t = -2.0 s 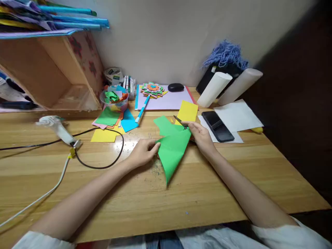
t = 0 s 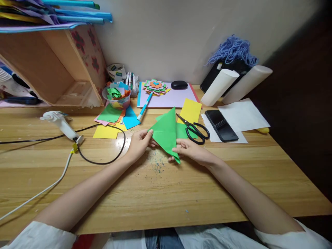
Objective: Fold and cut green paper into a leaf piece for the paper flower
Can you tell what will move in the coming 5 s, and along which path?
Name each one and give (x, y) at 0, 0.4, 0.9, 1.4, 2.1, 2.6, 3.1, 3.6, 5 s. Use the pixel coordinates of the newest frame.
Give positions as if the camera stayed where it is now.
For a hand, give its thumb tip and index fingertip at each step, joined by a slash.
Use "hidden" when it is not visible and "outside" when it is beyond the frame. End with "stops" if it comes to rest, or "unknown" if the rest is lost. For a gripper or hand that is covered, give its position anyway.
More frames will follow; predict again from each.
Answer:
green paper square with fold creases: (167, 133) (166, 136) (163, 133) (166, 135) (178, 136) (172, 131) (175, 131) (174, 130) (170, 125)
left hand: (174, 131)/(174, 140) (173, 131)/(173, 139) (170, 128)/(170, 137) (171, 131)/(171, 140) (190, 151)/(187, 151) (183, 145)/(184, 151) (185, 146)/(185, 153) (184, 143)/(182, 152) (157, 120)/(156, 121)
right hand: (191, 150)/(187, 150) (192, 162)/(195, 158) (189, 154)/(193, 165) (191, 169)/(196, 167) (189, 143)/(194, 156) (191, 148)/(189, 147) (199, 142)/(200, 145) (223, 120)/(217, 121) (198, 139)/(203, 142)

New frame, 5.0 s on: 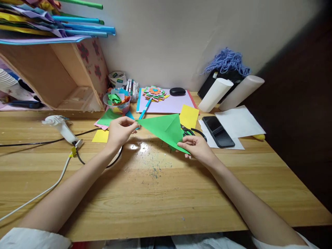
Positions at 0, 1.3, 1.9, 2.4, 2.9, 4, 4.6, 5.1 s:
green paper square with fold creases: (168, 130) (166, 138) (159, 155) (155, 157) (159, 152) (159, 147) (159, 149) (153, 169)
left hand: (156, 125)/(155, 127) (175, 144)/(176, 136) (156, 162)/(166, 166) (155, 168)/(160, 173) (160, 155)/(158, 155) (163, 147)/(157, 152) (163, 148)/(155, 153) (171, 161)/(164, 168)
right hand: (195, 144)/(200, 148) (195, 147)/(198, 152) (198, 154)/(183, 155) (189, 162)/(176, 158) (188, 158)/(184, 154) (194, 140)/(199, 141) (193, 142)/(196, 141) (184, 153)/(187, 153)

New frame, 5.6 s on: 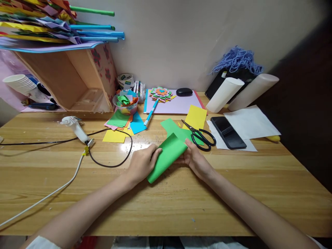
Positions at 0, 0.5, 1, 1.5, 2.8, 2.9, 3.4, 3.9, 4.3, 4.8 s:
green paper square with fold creases: (167, 156) (175, 147) (175, 148) (176, 148) (180, 168) (178, 170) (173, 154) (174, 162) (171, 156) (174, 155)
left hand: (179, 153)/(176, 158) (187, 143)/(185, 150) (187, 144)/(182, 152) (187, 144)/(182, 152) (193, 147)/(189, 141) (195, 152)/(192, 151) (183, 145)/(179, 146) (192, 154)/(190, 159) (189, 148)/(187, 153) (188, 147)/(190, 150)
right hand: (201, 142)/(190, 147) (196, 147)/(194, 153) (200, 141)/(199, 141) (197, 145)/(199, 141) (195, 156)/(207, 162) (194, 159)/(207, 165) (202, 145)/(202, 148) (197, 153)/(193, 153) (207, 142)/(205, 142) (199, 149)/(197, 152)

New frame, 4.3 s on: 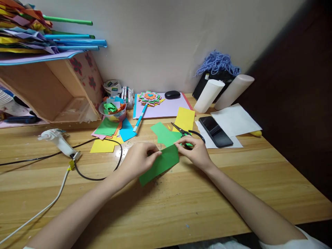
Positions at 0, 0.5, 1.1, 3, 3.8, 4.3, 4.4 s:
green paper square with fold creases: (160, 164) (164, 163) (175, 143) (164, 149) (166, 136) (172, 132) (172, 132)
left hand: (178, 154)/(176, 160) (177, 153)/(180, 156) (162, 139)/(162, 144) (174, 146)/(176, 142) (181, 146)/(177, 134) (176, 141)/(173, 147) (176, 142)/(170, 147)
right hand: (196, 146)/(194, 146) (188, 154)/(187, 157) (205, 135)/(203, 136) (196, 151)/(192, 151) (198, 142)/(197, 144) (201, 140)/(201, 143) (202, 139)/(201, 139)

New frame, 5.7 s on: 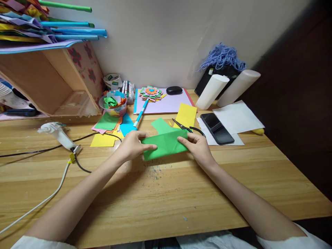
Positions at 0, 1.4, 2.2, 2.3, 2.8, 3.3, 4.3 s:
green paper square with fold creases: (165, 145) (161, 157) (168, 145) (168, 145) (167, 146) (167, 148) (166, 141)
left hand: (177, 149)/(173, 145) (180, 147)/(178, 156) (178, 143)/(176, 151) (177, 142)/(175, 150) (178, 143)/(175, 152) (179, 144)/(176, 153) (185, 148)/(184, 155)
right hand: (196, 139)/(196, 141) (190, 145)/(192, 150) (186, 150)/(182, 147) (188, 147)/(185, 151) (189, 143)/(189, 148) (200, 135)/(201, 147) (186, 148)/(186, 151)

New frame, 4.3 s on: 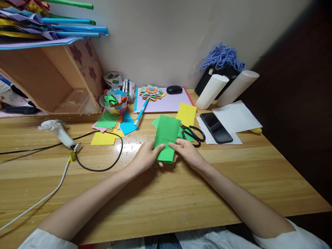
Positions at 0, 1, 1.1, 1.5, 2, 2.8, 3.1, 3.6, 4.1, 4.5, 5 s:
green paper square with fold creases: (167, 139) (173, 135) (176, 130) (171, 131) (171, 130) (169, 128) (168, 132) (166, 131) (174, 125) (170, 130) (166, 132)
left hand: (185, 146)/(185, 153) (182, 141)/(180, 136) (180, 136)/(173, 126) (191, 148)/(185, 146) (188, 146)/(184, 150) (187, 143)/(181, 151) (183, 143)/(174, 152) (182, 144)/(176, 151) (164, 132)/(164, 133) (172, 130)/(173, 124) (169, 132)/(165, 124)
right hand: (186, 146)/(187, 149) (186, 146)/(192, 161) (190, 140)/(191, 156) (191, 138)/(191, 150) (188, 147)/(187, 149) (209, 130)/(210, 132) (204, 135)/(200, 134) (191, 143)/(192, 149) (198, 137)/(199, 143) (193, 141)/(193, 146) (199, 135)/(201, 135)

